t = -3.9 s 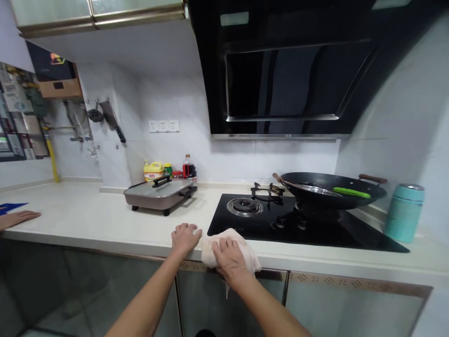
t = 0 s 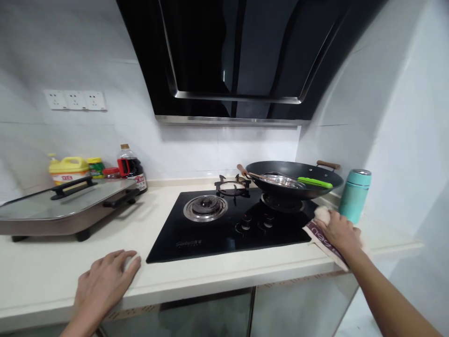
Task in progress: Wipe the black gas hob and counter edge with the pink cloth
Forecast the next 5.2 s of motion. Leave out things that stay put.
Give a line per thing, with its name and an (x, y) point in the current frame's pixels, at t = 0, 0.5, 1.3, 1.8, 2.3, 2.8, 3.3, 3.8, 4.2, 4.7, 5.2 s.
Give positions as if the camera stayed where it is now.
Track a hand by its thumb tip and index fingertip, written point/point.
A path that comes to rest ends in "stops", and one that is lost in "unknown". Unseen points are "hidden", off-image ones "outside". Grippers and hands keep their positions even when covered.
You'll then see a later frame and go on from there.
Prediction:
pink cloth with purple print: (331, 236) (290, 237) (267, 248) (265, 246) (217, 254) (232, 229) (238, 215) (248, 217) (257, 219) (234, 212) (178, 244)
right hand: (321, 214)/(330, 211) (279, 220)/(282, 217) (260, 227)/(258, 227) (256, 227)/(259, 229) (205, 231)/(206, 234) (222, 219)/(223, 209) (239, 217)/(241, 211) unknown

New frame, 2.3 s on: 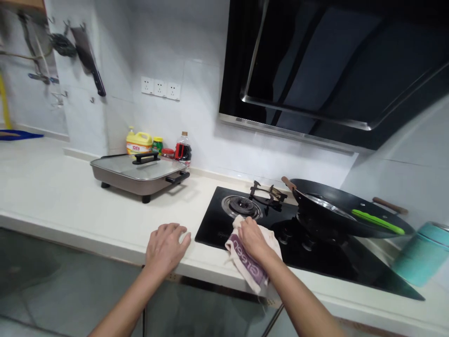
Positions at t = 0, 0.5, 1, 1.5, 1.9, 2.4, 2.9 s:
pink cloth with purple print: (251, 253) (265, 234) (270, 223) (281, 229) (291, 233) (268, 218) (219, 231)
right hand: (243, 228)/(241, 231) (258, 221)/(259, 212) (272, 225)/(274, 220) unknown

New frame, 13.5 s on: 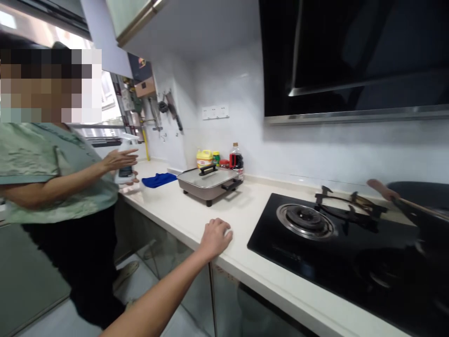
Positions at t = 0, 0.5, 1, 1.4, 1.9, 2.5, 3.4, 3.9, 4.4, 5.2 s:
pink cloth with purple print: hidden hidden hidden (289, 271) (297, 287) (318, 301) (359, 326) (361, 327) (363, 323) (282, 253)
left hand: (229, 232)/(230, 230) (230, 232)/(231, 232) (225, 227)/(228, 232) (224, 234)/(226, 239) (224, 247)/(230, 244) (211, 236)/(218, 229) (204, 210)/(204, 207) (181, 177)/(179, 179) (222, 215)/(219, 216) (276, 247)/(278, 234)

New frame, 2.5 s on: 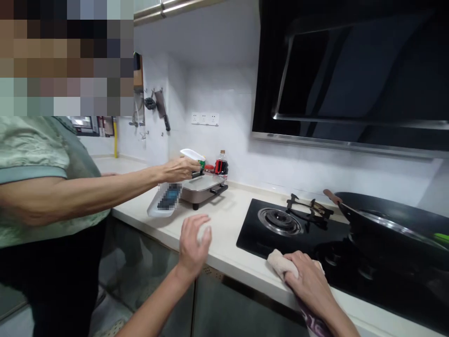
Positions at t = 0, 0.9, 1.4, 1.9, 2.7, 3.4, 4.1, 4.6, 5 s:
pink cloth with purple print: (297, 286) (325, 298) (327, 299) (328, 295) (271, 247) (288, 278) (354, 304) (315, 295) (210, 249)
left hand: (212, 233)/(217, 227) (202, 211)/(198, 209) (177, 178)/(173, 180) (219, 216)/(212, 217) (266, 243)/(266, 232) (292, 274)/(286, 271) outside/(408, 321) (331, 314)/(345, 298) (206, 266)/(221, 239)
right hand: (291, 273)/(284, 264) (313, 280)/(304, 269) (314, 280)/(304, 268) (313, 280)/(304, 269) (329, 266)/(321, 263) (374, 293)/(370, 288) (395, 292)/(378, 289) (392, 289)/(376, 287) (382, 292)/(374, 291)

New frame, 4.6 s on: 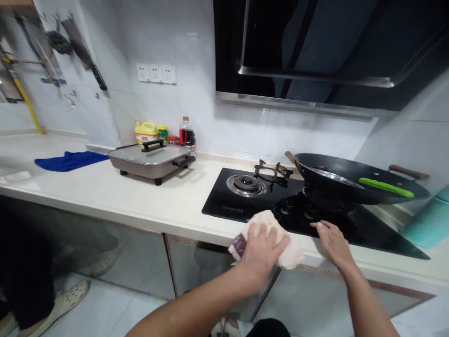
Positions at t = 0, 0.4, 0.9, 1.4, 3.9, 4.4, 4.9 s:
pink cloth with purple print: (266, 241) (172, 224) (208, 231) (283, 249) (198, 183) (221, 175) (217, 186)
left hand: (276, 251)/(287, 237) (170, 239)/(184, 212) (208, 246)/(217, 223) (285, 248)/(288, 242) (211, 176)/(209, 174) (232, 169)/(231, 167) (230, 182)/(227, 178)

